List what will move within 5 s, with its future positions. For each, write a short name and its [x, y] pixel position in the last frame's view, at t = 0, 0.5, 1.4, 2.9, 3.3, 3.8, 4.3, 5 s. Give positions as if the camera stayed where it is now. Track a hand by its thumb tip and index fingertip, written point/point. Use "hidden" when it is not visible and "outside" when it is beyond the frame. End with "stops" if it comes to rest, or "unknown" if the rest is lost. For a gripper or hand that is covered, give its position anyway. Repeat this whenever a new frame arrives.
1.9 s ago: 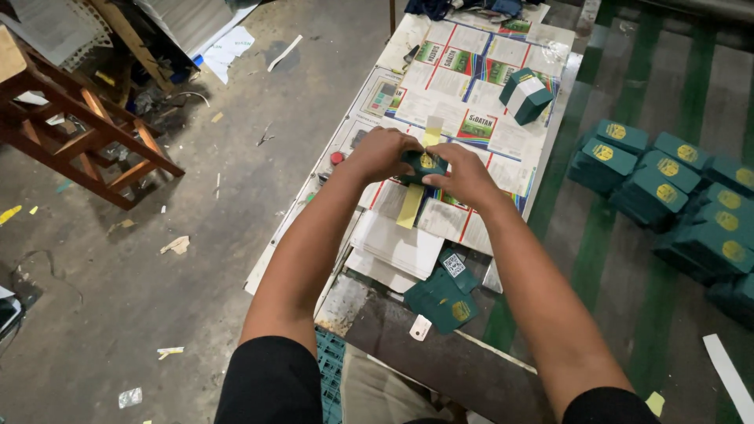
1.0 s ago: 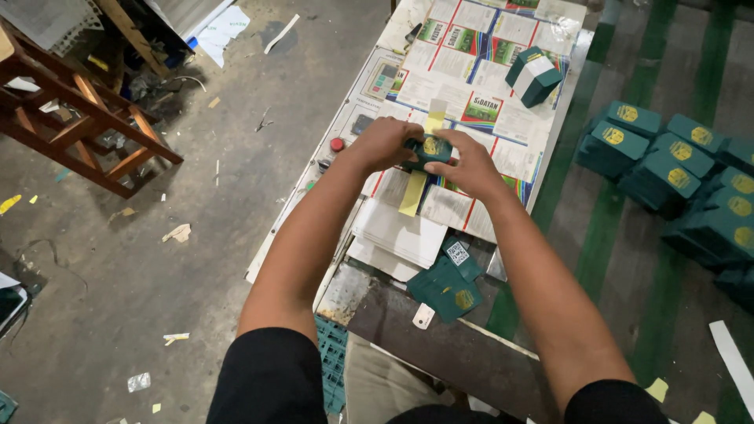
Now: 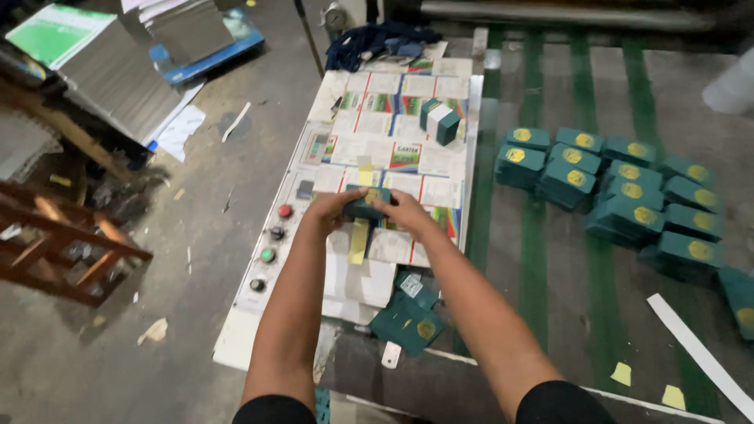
stack of green cards with gold logo: [368, 203] [362, 211] [377, 396] [462, 404] [462, 409] [484, 412] outside [498, 398]
yellow and white paper strip: [360, 224] [360, 224] [529, 275] [516, 331] [518, 334] [515, 332] [518, 333] [548, 342]
left hand: [364, 192]/[362, 198] [355, 203]/[351, 211] [357, 398]/[362, 376] [450, 398]/[446, 378] [451, 405]/[446, 382] [473, 410]/[465, 384] outside/[442, 400] [490, 398]/[479, 373]
right hand: [373, 203]/[375, 203] [378, 201]/[375, 202] [570, 314]/[571, 313] [525, 357]/[535, 331] [519, 353]/[513, 326] [528, 323]/[547, 296] [523, 275]/[528, 272] [542, 356]/[542, 321]

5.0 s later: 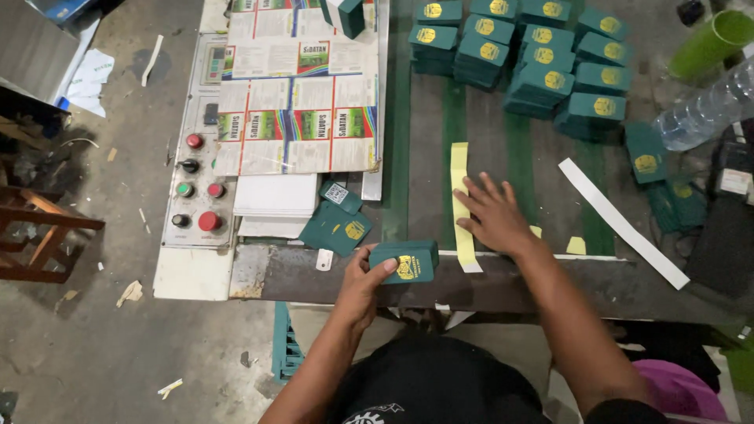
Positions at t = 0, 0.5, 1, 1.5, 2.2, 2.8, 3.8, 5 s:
stack of green cards with gold logo: [404, 263] [429, 223] [453, 198] [455, 195] [457, 193] [462, 202] [459, 204] [465, 197]
left hand: [392, 263]/[388, 247] [421, 224]/[409, 207] [445, 223]/[432, 173] [447, 220]/[422, 175] [444, 219]/[425, 174] [455, 207]/[439, 212] [452, 207]/[433, 215] [452, 213]/[455, 198]
right hand: [460, 223]/[457, 191] [484, 203]/[461, 184] [463, 223]/[480, 171] [458, 220]/[482, 175] [462, 217]/[485, 175] [476, 198]/[472, 199] [471, 200]/[470, 209] [469, 195]/[473, 210]

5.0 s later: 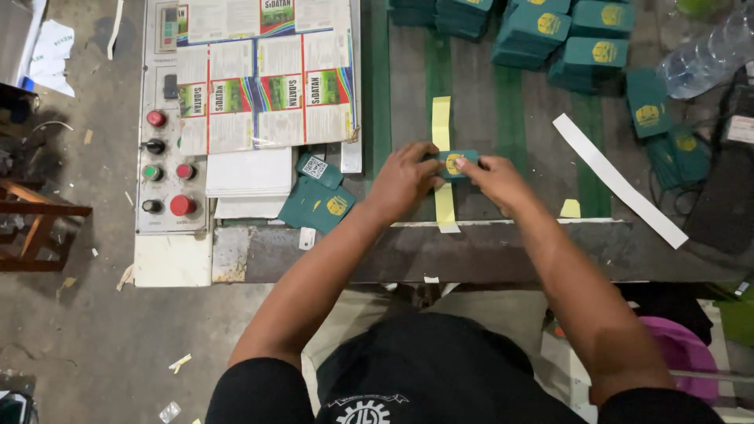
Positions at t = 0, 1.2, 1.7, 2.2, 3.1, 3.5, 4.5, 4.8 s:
stack of green cards with gold logo: [454, 165] [450, 160] [452, 164] [452, 166] [450, 171] [448, 172] [449, 180] [449, 180]
yellow and white paper strip: [444, 186] [445, 167] [449, 170] [449, 172] [443, 199] stops
left hand: [439, 185]/[441, 168] [435, 180]/[429, 168] [435, 183]/[436, 166] [437, 184]/[442, 165] [434, 191]/[435, 146] [428, 170]/[396, 148] [431, 176]/[411, 176] [434, 180]/[418, 163]
right hand: [459, 161]/[464, 176] [454, 174]/[449, 167] [461, 179]/[452, 172] [454, 200]/[452, 175] [479, 162]/[477, 156] [460, 170]/[465, 178] [462, 178]/[463, 186] [463, 177]/[464, 180]

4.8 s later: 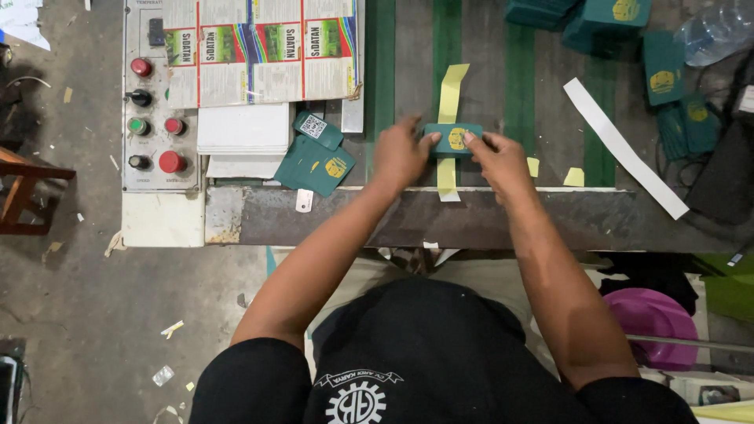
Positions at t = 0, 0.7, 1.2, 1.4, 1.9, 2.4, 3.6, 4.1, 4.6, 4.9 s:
yellow and white paper strip: [448, 163] [446, 113] [443, 138] [446, 137] [445, 137] [445, 143] [444, 139] [439, 134] [439, 134] [445, 134]
left hand: [437, 138]/[420, 120] [441, 158]/[444, 131] [439, 159]/[432, 136] [437, 159]/[434, 134] [434, 156]/[433, 132] [429, 158]/[440, 134] [440, 159]/[443, 137] [437, 159]/[443, 137] [431, 156]/[441, 139] [433, 155]/[436, 134]
right hand: [467, 136]/[467, 140] [453, 82]/[455, 66] [458, 152]/[451, 143] [459, 156]/[453, 143] [458, 158]/[449, 151] [458, 159]/[452, 152] [445, 225]/[445, 189] [456, 150]/[459, 149] [452, 136]/[461, 134] [455, 126]/[472, 108]

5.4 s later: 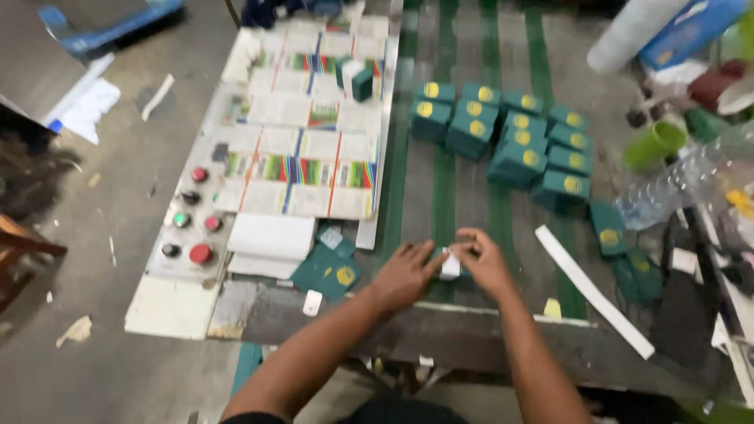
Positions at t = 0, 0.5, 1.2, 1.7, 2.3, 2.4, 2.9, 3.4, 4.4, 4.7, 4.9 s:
stack of green cards with gold logo: [450, 264] [445, 260] [445, 265] [453, 242] [457, 254] [458, 263] [461, 258] [463, 256] [443, 256] [441, 255] [447, 252]
left hand: [428, 279]/[446, 252] [441, 263]/[432, 238] [434, 287]/[439, 244] [436, 282]/[413, 240] [430, 291]/[432, 237] [435, 297]/[442, 241] [441, 296]/[444, 243] [441, 261]/[457, 223] [420, 283]/[404, 254] [429, 285]/[416, 245] [428, 274]/[434, 239]
right hand: [457, 247]/[459, 235] [455, 256]/[454, 242] [448, 287]/[455, 236] [448, 244]/[464, 222] [451, 272]/[471, 229] [458, 274]/[484, 231] [443, 280]/[474, 238] [451, 278]/[482, 230] [436, 273]/[455, 231] [432, 276]/[452, 227] [442, 281]/[463, 240]

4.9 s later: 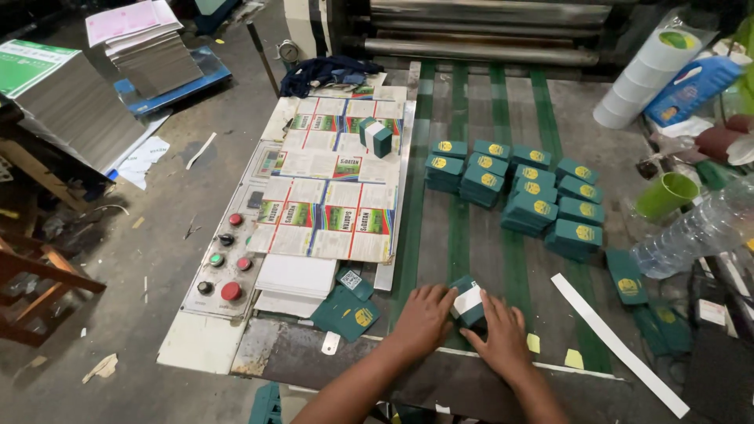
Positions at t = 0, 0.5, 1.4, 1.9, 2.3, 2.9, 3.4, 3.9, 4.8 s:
stack of green cards with gold logo: [469, 302] [478, 309] [437, 272] [361, 196] [315, 133] [313, 110] stops
yellow and white paper strip: [468, 299] [474, 305] [437, 270] [359, 191] [311, 127] [311, 107] stops
green card stack with white band: [375, 137] [375, 137] [375, 137] [375, 137] [375, 137] [375, 137] [375, 137] [368, 136] [306, 127]
left hand: [449, 324]/[455, 288] [455, 322]/[477, 282] [405, 263]/[446, 264] [344, 205]/[361, 201] [311, 127]/[314, 135] [333, 115]/[312, 127] [329, 125]/[311, 130] [383, 152]/[341, 118] [325, 135]/[276, 121]
right hand: [463, 332]/[484, 290] [472, 332]/[489, 288] [468, 312]/[479, 270] [449, 273]/[459, 256] [454, 277]/[464, 261] [452, 277]/[462, 263] [450, 277]/[460, 262] [448, 278]/[457, 262] [456, 279]/[464, 265]

